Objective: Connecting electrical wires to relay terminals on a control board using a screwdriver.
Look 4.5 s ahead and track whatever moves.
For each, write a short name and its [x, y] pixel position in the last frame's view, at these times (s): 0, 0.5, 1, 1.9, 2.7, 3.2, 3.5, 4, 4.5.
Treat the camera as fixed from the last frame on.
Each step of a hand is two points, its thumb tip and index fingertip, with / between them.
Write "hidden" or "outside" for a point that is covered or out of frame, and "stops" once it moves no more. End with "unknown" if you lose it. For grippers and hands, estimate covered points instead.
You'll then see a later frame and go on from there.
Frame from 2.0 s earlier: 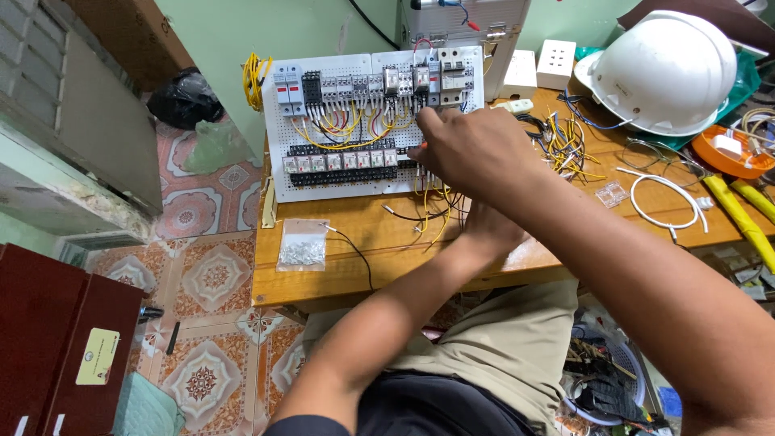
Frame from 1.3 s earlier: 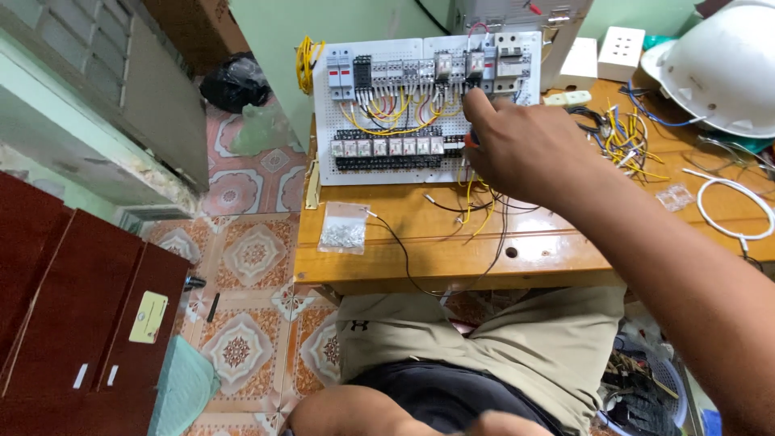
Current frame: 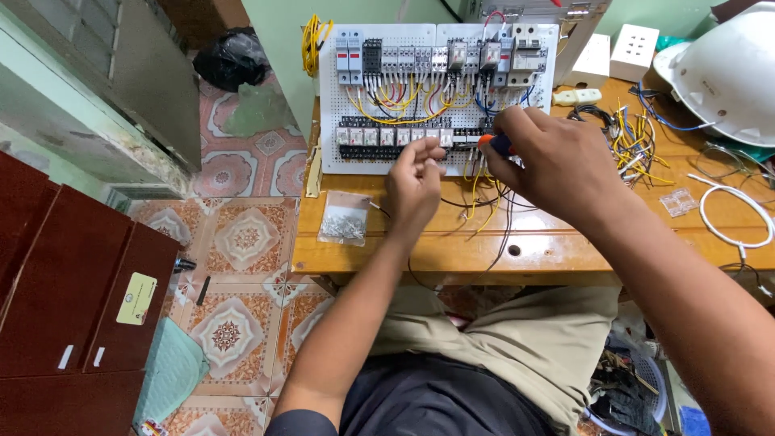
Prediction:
orange and blue screwdriver: [488, 143] [484, 143] [487, 135] [487, 141] [469, 146] [514, 137] [515, 138] [506, 145] [497, 147]
short black wire with white ferrule: [465, 205] [465, 205] [465, 205] [465, 205] [465, 205] [488, 204] stops
left hand: [434, 168]/[442, 147] [426, 172]/[439, 139] [428, 169]/[440, 139] [428, 170]/[441, 139] [430, 170]/[441, 138] [470, 182]/[465, 169] [472, 167]/[470, 172] [469, 166]/[469, 171] [470, 163]/[465, 176]
right hand: [486, 148]/[501, 129] [483, 147]/[496, 127] [487, 140]/[499, 118] [483, 135]/[509, 125] [481, 150]/[484, 141] [516, 143]/[539, 121] [517, 143]/[538, 121] [510, 153]/[527, 137] [502, 151]/[504, 137]

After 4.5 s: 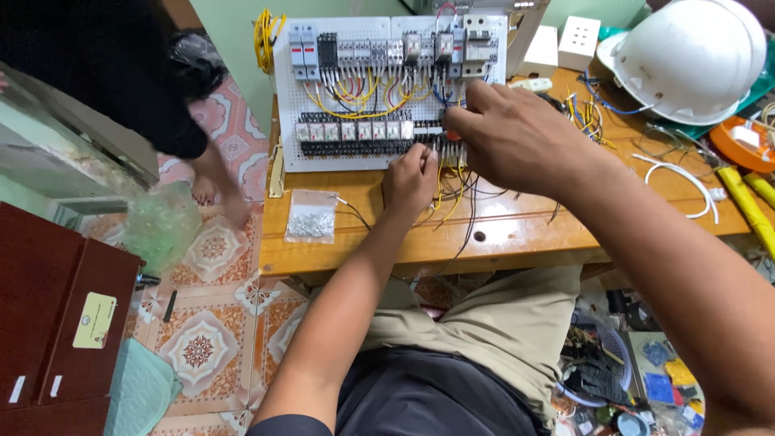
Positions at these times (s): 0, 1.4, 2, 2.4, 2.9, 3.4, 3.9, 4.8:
orange and blue screwdriver: [453, 133] [458, 122] [454, 126] [455, 126] [459, 124] [472, 126] [461, 137] [460, 123]
left hand: [432, 153]/[429, 166] [441, 170]/[431, 178] [425, 155]/[431, 150] [437, 157]/[436, 155] [437, 157]/[435, 160] stops
right hand: [457, 137]/[458, 123] [458, 121]/[460, 107] [456, 124]/[454, 112] [458, 128]/[462, 111] [467, 129]/[479, 115] [480, 120]/[498, 111] [465, 149]/[477, 128] [456, 129]/[466, 105]

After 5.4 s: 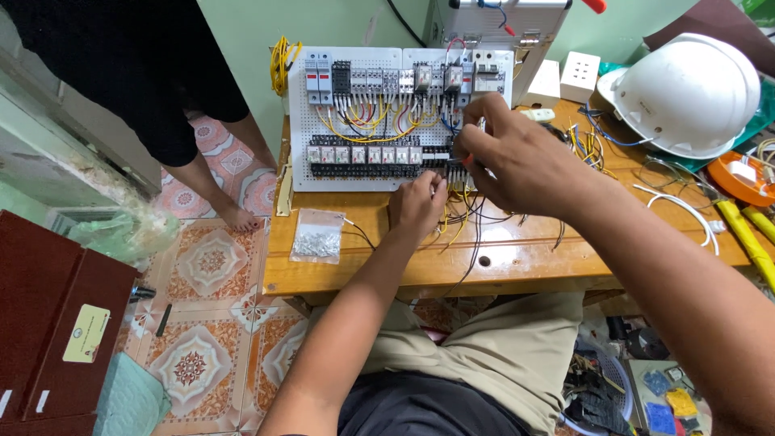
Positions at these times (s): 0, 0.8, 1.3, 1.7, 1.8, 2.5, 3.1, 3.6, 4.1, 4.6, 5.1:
left hand: [446, 186]/[443, 190] [443, 194]/[437, 201] [446, 198]/[436, 206] [437, 204]/[427, 207] [435, 204]/[428, 202] [442, 186]/[441, 185] [448, 187]/[445, 185] [446, 188]/[444, 185] [447, 188]/[446, 190] stops
right hand: [470, 163]/[468, 151] [481, 156]/[481, 141] [476, 165]/[474, 144] [473, 153]/[470, 125] [475, 156]/[466, 125] [479, 158]/[486, 142] [473, 164]/[483, 151] [484, 162]/[493, 151] [477, 175]/[486, 154] [477, 167]/[480, 148] [469, 164]/[459, 155]

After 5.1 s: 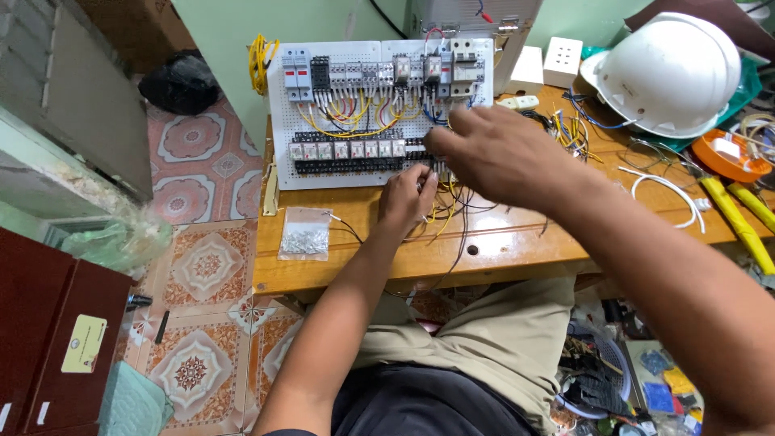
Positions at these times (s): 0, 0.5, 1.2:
right hand: [450, 152]/[440, 143] [469, 154]/[449, 138] [458, 153]/[459, 127]

